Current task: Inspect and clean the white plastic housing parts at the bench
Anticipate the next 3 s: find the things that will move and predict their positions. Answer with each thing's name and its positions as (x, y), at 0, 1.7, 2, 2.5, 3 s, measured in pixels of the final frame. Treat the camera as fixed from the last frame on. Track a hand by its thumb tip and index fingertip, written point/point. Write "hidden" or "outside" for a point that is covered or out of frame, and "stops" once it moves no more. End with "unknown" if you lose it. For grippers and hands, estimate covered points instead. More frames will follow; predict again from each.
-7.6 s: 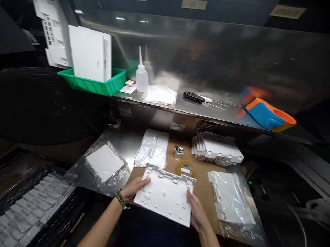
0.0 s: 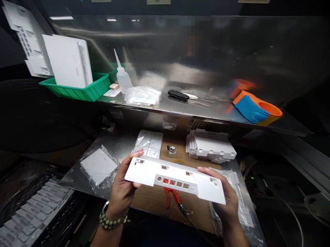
white plastic housing: (175, 179) (129, 178) (131, 177) (126, 179) (126, 182)
small white cleaning block: hidden (176, 168) (174, 168) (167, 174) (176, 171)
left hand: (137, 179)/(137, 153) (99, 181)/(112, 166) (97, 189)/(98, 175) (91, 196)/(85, 188) (91, 197)/(86, 191)
right hand: (204, 184)/(203, 170) (174, 166)/(173, 161) (170, 166)/(168, 161) (165, 170)/(163, 165) (172, 169)/(171, 164)

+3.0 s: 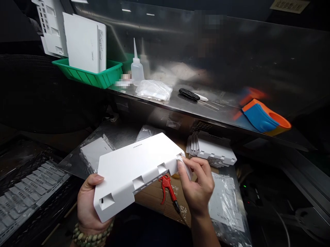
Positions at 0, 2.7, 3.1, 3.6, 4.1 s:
small white cleaning block: (186, 167) (171, 176) (151, 185) (153, 180) hidden
left hand: (103, 180)/(103, 173) (108, 178)/(122, 156) (106, 179)/(118, 156) (105, 181)/(117, 157) (106, 179)/(115, 156)
right hand: (181, 165)/(182, 160) (169, 176)/(170, 169) (150, 182)/(147, 179) (151, 182)/(148, 181) (138, 192)/(134, 190)

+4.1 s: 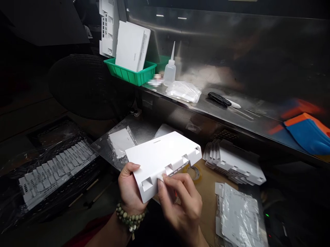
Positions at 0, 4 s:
left hand: (139, 164)/(145, 147) (121, 164)/(136, 134)
right hand: (166, 183)/(165, 180) (235, 178)/(244, 179)

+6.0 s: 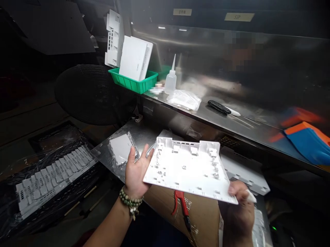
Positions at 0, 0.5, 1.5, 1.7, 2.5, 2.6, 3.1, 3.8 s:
white plastic housing: (188, 168) (175, 160) (171, 155) (162, 156) (159, 169) (158, 174) (161, 178) (153, 174)
small white cleaning block: (251, 197) (218, 180) (219, 180) (224, 185) (225, 169) (222, 157) (208, 158) (165, 164)
left hand: (137, 146)/(153, 142) (170, 161)/(171, 144) (151, 160)/(157, 141) (136, 161)/(146, 137) (130, 177)/(136, 145) (128, 183)/(136, 150) (135, 189)/(142, 155) (152, 188)/(155, 158)
right hand: (242, 193)/(228, 195) (219, 182)/(219, 178) (215, 181)/(220, 172) (224, 189)/(223, 181) (225, 171)/(223, 165) (223, 161)/(222, 155) (209, 159)/(208, 156) (167, 166)/(166, 162)

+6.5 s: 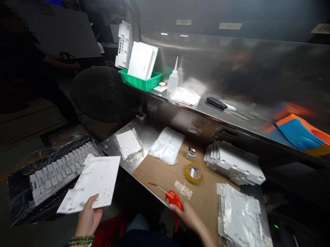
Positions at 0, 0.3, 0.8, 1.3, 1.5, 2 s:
white plastic housing: hidden (150, 180) (191, 194) (191, 182) (158, 169) hidden
red air blow gun: (174, 200) (183, 189) hidden hidden hidden hidden
clear plastic bag: (167, 145) (167, 145) (167, 142) (160, 145) (164, 145) (171, 158)
right hand: (170, 205)/(173, 209) (186, 184)/(184, 184) (213, 201)/(206, 199) (214, 192)/(204, 188) (185, 164)/(176, 165) unknown

